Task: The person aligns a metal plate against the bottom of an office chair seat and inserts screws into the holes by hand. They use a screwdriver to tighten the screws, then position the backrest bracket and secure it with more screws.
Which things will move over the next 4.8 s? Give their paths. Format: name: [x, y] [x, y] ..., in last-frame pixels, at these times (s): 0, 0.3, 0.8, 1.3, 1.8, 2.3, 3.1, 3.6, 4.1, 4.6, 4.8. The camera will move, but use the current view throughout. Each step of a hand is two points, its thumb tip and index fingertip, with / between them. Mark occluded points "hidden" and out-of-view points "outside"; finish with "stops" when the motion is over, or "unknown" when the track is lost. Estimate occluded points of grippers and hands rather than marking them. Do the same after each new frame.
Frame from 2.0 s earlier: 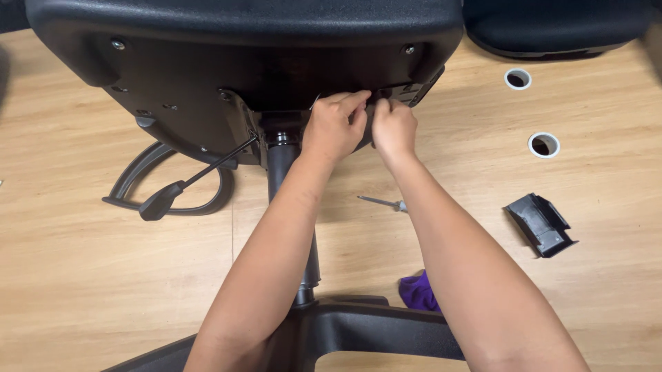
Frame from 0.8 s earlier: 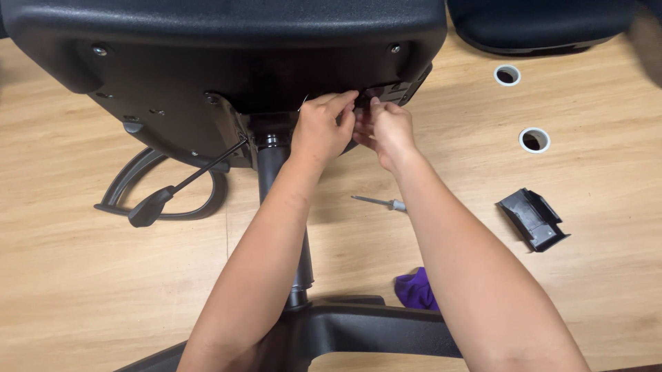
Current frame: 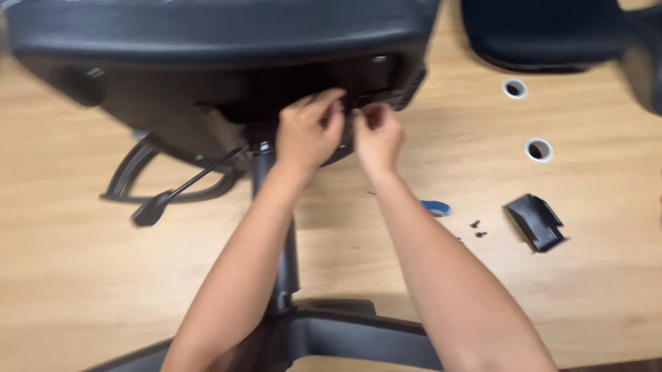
black office chair: [259, 116] [249, 123] [257, 116] [241, 119] stops
small black screw: [354, 112] [356, 107] [359, 100] [346, 88] [345, 87] hidden hidden hidden hidden [346, 86] [373, 84]
left hand: [330, 106]/[336, 91] [372, 89]/[391, 58] [307, 59]/outside [274, 54]/outside [266, 44]/outside [239, 48]/outside [245, 46]/outside [245, 46]/outside [245, 47]/outside [243, 48]/outside [242, 43]/outside
right hand: [358, 110]/[364, 112] [372, 114]/[375, 117] [361, 101]/[368, 97] [346, 91]/[352, 88] [346, 89]/[350, 83] [336, 76]/[344, 91] [345, 72]/[332, 95] [340, 75]/[347, 88] [336, 79]/[339, 92] [347, 90]/[350, 100] [379, 84]/[373, 87]

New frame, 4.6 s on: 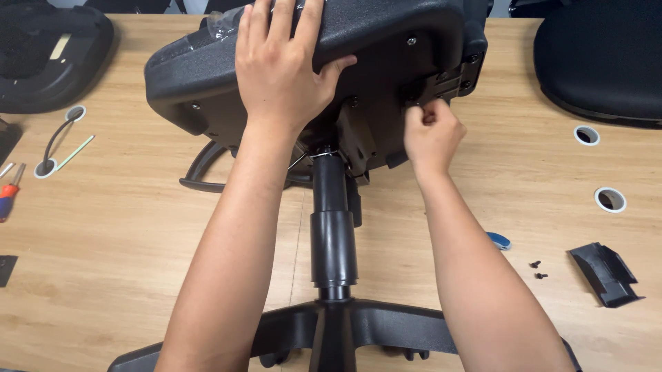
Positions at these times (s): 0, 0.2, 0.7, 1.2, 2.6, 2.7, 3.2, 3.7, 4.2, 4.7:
black office chair: [323, 122] [325, 120] [360, 120] [360, 119] [384, 105] [385, 105] [385, 106] [371, 111] [352, 126] [348, 129]
black armrest with metal mounting plate: [449, 82] [449, 82] [449, 82] [449, 82] [476, 65] [472, 66] [473, 65] [480, 67] [473, 84] [473, 84]
small black screw: [418, 104] [442, 105] [451, 101] [424, 94] hidden hidden hidden hidden [507, 67] [430, 98]
left hand: [344, 61]/outside [344, 57]/outside [345, 52]/outside [346, 53]/outside [369, 48]/outside [370, 52]/outside [371, 51]/outside [416, 90]/[449, 25] [406, 85]/[438, 31] [401, 84]/[437, 30]
right hand: [418, 107]/[419, 117] [449, 106]/[441, 108] [458, 105]/[444, 104] [423, 98]/[426, 100] [534, 29]/[516, 23] [523, 34]/[512, 27] [523, 30]/[507, 26] [516, 37]/[507, 24] [513, 74]/[507, 79] [427, 102]/[432, 105]

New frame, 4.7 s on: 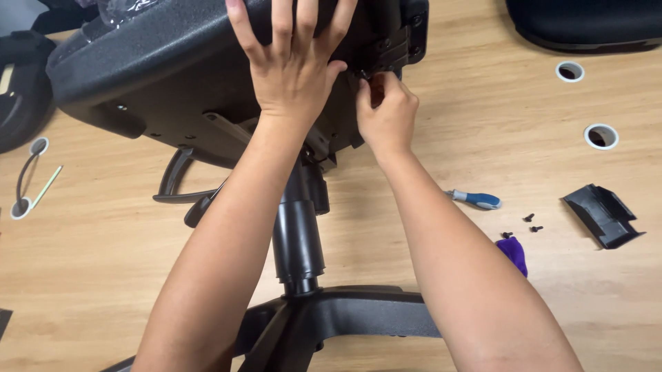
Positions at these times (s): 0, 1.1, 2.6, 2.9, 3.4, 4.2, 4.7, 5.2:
black office chair: [279, 122] [272, 120] [267, 124] [263, 120] [259, 120] stops
small black screw: [365, 74] [358, 78] hidden hidden [356, 85] [359, 84] [356, 85] [352, 86]
left hand: [332, 64]/outside [329, 62]/[345, 1] [337, 54]/outside [341, 55]/outside [328, 50]/outside [333, 42]/outside stops
right hand: [363, 79]/[370, 81] [356, 82]/[364, 85] [364, 81]/[353, 97] [354, 86]/[361, 96] [359, 91]/[363, 86] [353, 86]/[360, 94] [363, 78]/[368, 91] [350, 86]/[358, 89]

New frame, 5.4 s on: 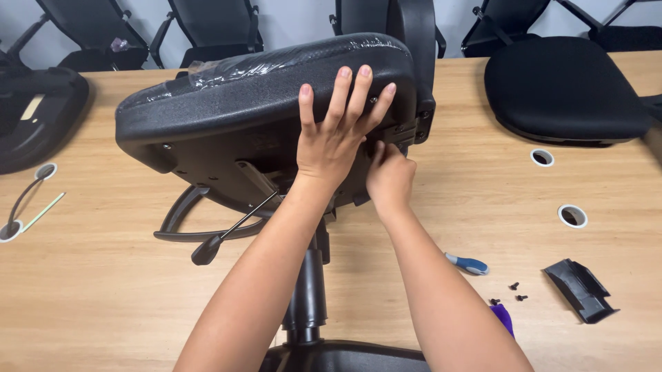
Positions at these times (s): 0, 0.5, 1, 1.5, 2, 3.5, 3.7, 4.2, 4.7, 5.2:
left hand: [362, 109]/[388, 87] [367, 114]/[386, 87] [366, 110]/[387, 88] [366, 111]/[388, 86] [371, 113]/[387, 89] [361, 100]/[352, 45] [362, 102]/[337, 33] [362, 104]/[336, 38] stops
right hand: [377, 142]/[376, 154] [368, 151]/[374, 148] [374, 144]/[377, 155] [373, 144]/[376, 155] [370, 147]/[372, 159] [377, 144]/[378, 156] [384, 145]/[368, 160] [373, 149]/[378, 152] [384, 154]/[383, 148] [381, 153]/[380, 150]

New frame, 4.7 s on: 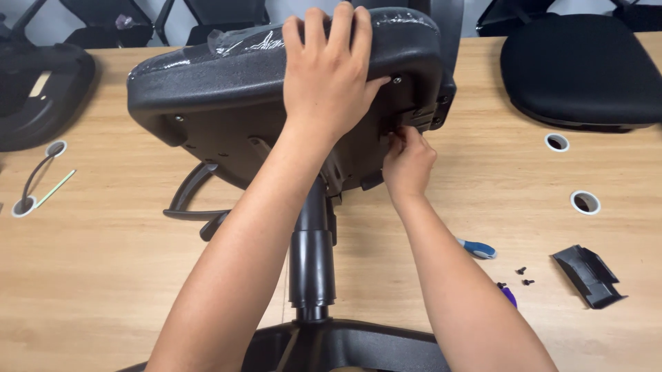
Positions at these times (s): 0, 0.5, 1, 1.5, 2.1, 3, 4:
left hand: [380, 80]/[357, 7] [382, 79]/[358, 7] [384, 78]/[360, 5] [384, 77]/[361, 6] [392, 81]/[367, 11] [371, 70]/[345, 10] unknown
right hand: [398, 136]/[397, 129] [395, 134]/[395, 132] [394, 128]/[387, 140] [388, 132]/[393, 143] [397, 126]/[382, 142] [388, 131]/[391, 128] [396, 126]/[384, 129]

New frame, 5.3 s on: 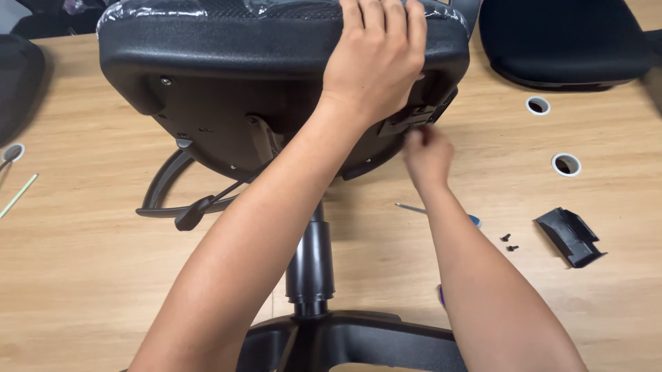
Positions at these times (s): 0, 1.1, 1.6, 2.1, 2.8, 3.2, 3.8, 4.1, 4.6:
black office chair: [300, 126] [295, 138] [312, 158] [328, 178] [329, 168] [320, 145] [301, 143] [302, 144] [307, 146]
black armrest with metal mounting plate: [422, 115] [424, 119] [432, 147] [432, 147] [432, 147] [432, 147] [419, 117] [422, 113] hidden
small black screw: hidden [486, 61] [431, 146] [413, 161] [403, 168] [476, 133] [461, 74] [440, 116] [396, 124]
left hand: [409, 60]/outside [384, 75]/[371, 7] unknown
right hand: [417, 129]/[415, 129] [482, 65]/[470, 69] [435, 145]/[439, 144] [415, 166]/[424, 158] [404, 174]/[398, 179] [479, 138]/[469, 135] [463, 79]/[449, 80] [437, 122]/[431, 125] [401, 127]/[402, 122]

